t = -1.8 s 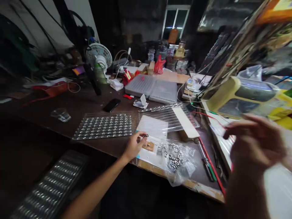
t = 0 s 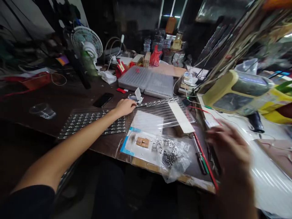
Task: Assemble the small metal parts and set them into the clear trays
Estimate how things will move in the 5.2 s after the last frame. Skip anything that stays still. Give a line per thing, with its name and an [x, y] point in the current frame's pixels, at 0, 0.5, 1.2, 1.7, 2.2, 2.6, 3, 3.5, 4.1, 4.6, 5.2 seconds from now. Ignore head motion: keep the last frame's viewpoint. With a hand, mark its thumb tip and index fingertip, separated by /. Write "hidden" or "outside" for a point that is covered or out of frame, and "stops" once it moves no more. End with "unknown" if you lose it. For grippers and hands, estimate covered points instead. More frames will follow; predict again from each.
green-handled screwdriver: [201, 158] [201, 158] [201, 158] [201, 158] [201, 158] [201, 158] [201, 158] [201, 158] [201, 158] [205, 160] [171, 157]
slim dark metal part: [137, 105] [149, 102] [138, 136] [139, 141] [139, 141] [135, 140] [144, 138] [145, 140] [143, 135] [140, 135] [142, 140]
left hand: [135, 105]/[137, 104] [150, 104]/[149, 104] [140, 136]/[141, 136] [141, 140]/[141, 141] [141, 139]/[142, 140] [136, 142]/[136, 140] [146, 138]/[146, 138] [148, 140]/[147, 140] [144, 136]/[144, 135] [142, 136]/[141, 133] [144, 140]/[147, 138]
right hand: [211, 132]/[199, 126] [203, 162]/[193, 157] [171, 156]/[168, 156] [165, 143]/[162, 144] [148, 138]/[144, 139] [143, 143]/[141, 142] [157, 131]/[152, 129] [155, 134]/[150, 133] [154, 138]/[151, 138] [206, 163]/[209, 163] [180, 168]/[175, 164]

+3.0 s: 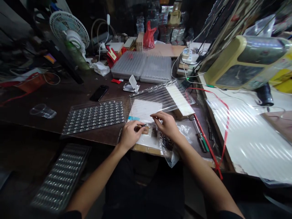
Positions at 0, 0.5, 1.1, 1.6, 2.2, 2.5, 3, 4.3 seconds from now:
green-handled screwdriver: [201, 137] [201, 137] [201, 137] [204, 139] [170, 141] [165, 142] [163, 139] [204, 141]
slim dark metal part: [142, 127] [143, 128] [141, 124] [137, 124] [139, 128] [139, 127] [136, 127] [130, 124]
left hand: [144, 126]/[143, 126] [146, 128]/[145, 128] [142, 124]/[142, 123] [139, 124]/[138, 122] [140, 128]/[144, 126] [140, 128]/[144, 126] [139, 127]/[141, 126] [132, 124]/[135, 121]
right hand: [154, 118]/[149, 116] [152, 121]/[147, 120] [151, 125]/[149, 125] [206, 142]/[209, 142] [176, 149]/[173, 146] [169, 148]/[166, 144] [166, 145]/[164, 139] [150, 126]/[146, 125]

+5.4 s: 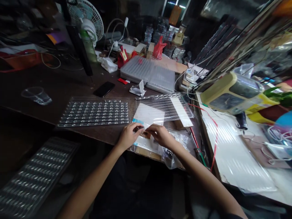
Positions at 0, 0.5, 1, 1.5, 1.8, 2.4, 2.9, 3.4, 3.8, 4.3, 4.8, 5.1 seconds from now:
green-handled screwdriver: [198, 152] [198, 152] [198, 152] [198, 152] [198, 152] [209, 151] [160, 145] [159, 142] [178, 149] [199, 151] [203, 153] [203, 153]
slim dark metal part: [139, 128] [141, 129] [143, 132] [140, 127] [138, 126] [139, 129] [137, 128] [145, 128] [153, 127] [145, 128] [141, 130] [142, 132]
left hand: [142, 129]/[143, 127] [143, 129]/[144, 127] [147, 134]/[147, 132] [143, 128]/[143, 126] [142, 126]/[141, 124] [143, 129]/[142, 128] [141, 128]/[141, 127] [149, 130]/[146, 130] [158, 128]/[158, 127] [150, 130]/[151, 126] [144, 130]/[145, 127] [146, 132]/[145, 131]
right hand: [149, 130]/[145, 132] [147, 135]/[144, 136] [158, 134]/[155, 133] [153, 134]/[152, 134] [168, 131]/[164, 129] [209, 152]/[207, 149] [164, 151]/[160, 142] [161, 152]/[161, 139] [186, 157]/[180, 147] [196, 150]/[197, 143] [154, 133]/[153, 133] [156, 132]/[153, 132]

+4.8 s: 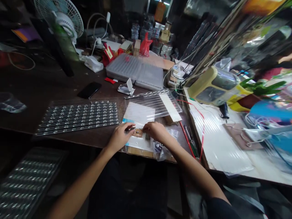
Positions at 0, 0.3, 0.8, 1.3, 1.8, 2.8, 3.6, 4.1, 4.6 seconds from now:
slim dark metal part: [131, 129] [132, 131] [132, 130] [127, 130] [134, 130] [112, 106] hidden hidden hidden
slim dark metal part: hidden hidden hidden hidden hidden hidden [135, 94] [143, 93] [127, 125]
left hand: [134, 129]/[135, 126] [136, 131]/[135, 130] [134, 130]/[133, 128] [131, 129]/[131, 126] [136, 131]/[136, 130] [118, 107]/[117, 105] [133, 96]/[133, 96] [145, 95]/[145, 95] [130, 125]/[131, 123]
right hand: [145, 130]/[144, 131] [146, 130]/[144, 130] [141, 134]/[135, 133] [140, 134]/[135, 137] [145, 126]/[141, 124] [150, 132]/[148, 133] [150, 130]/[143, 131] [140, 131]/[135, 132] [137, 133]/[133, 133]

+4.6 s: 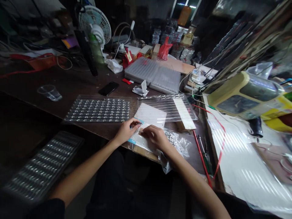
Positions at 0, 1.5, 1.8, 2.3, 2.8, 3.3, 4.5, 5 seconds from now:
slim dark metal part: [136, 124] [142, 131] [137, 126] [142, 127] [147, 131] [136, 111] hidden hidden
slim dark metal part: hidden hidden hidden hidden hidden hidden [163, 97] [147, 107]
left hand: [140, 124]/[141, 123] [144, 133]/[144, 133] [140, 126]/[141, 126] [144, 127]/[144, 126] [149, 132]/[149, 132] [139, 111]/[138, 111] [163, 98]/[163, 97] [150, 107]/[151, 106]
right hand: [145, 133]/[142, 133] [154, 129]/[151, 129] [148, 132]/[144, 133] [152, 131]/[146, 129] [160, 129]/[156, 128] [167, 148]/[164, 145] [162, 140]/[158, 141] [151, 132]/[148, 132]

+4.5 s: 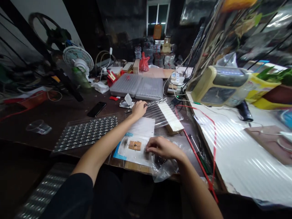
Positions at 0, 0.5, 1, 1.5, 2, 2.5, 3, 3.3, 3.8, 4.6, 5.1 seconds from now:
slim dark metal part: [146, 105] [130, 120] [123, 138] [129, 147] [107, 132] [110, 136] [109, 135] [111, 135] [125, 139] [130, 143] [126, 143]
left hand: [146, 107]/[147, 105] [132, 118]/[134, 117] [126, 138]/[127, 136] [131, 148]/[133, 147] [110, 133]/[112, 131] [113, 136]/[113, 134] [112, 134]/[112, 134] [113, 135]/[113, 134] [127, 139]/[130, 134] [134, 143]/[133, 143] [128, 141]/[128, 142]
right hand: [148, 149]/[145, 151] [138, 143]/[135, 144] [135, 148]/[131, 148] [158, 159]/[156, 157] [152, 147]/[152, 151] [153, 134]/[150, 135] [154, 133]/[151, 134] [154, 131]/[152, 131] [152, 132]/[149, 132] [151, 137]/[146, 137] [138, 144]/[133, 146]

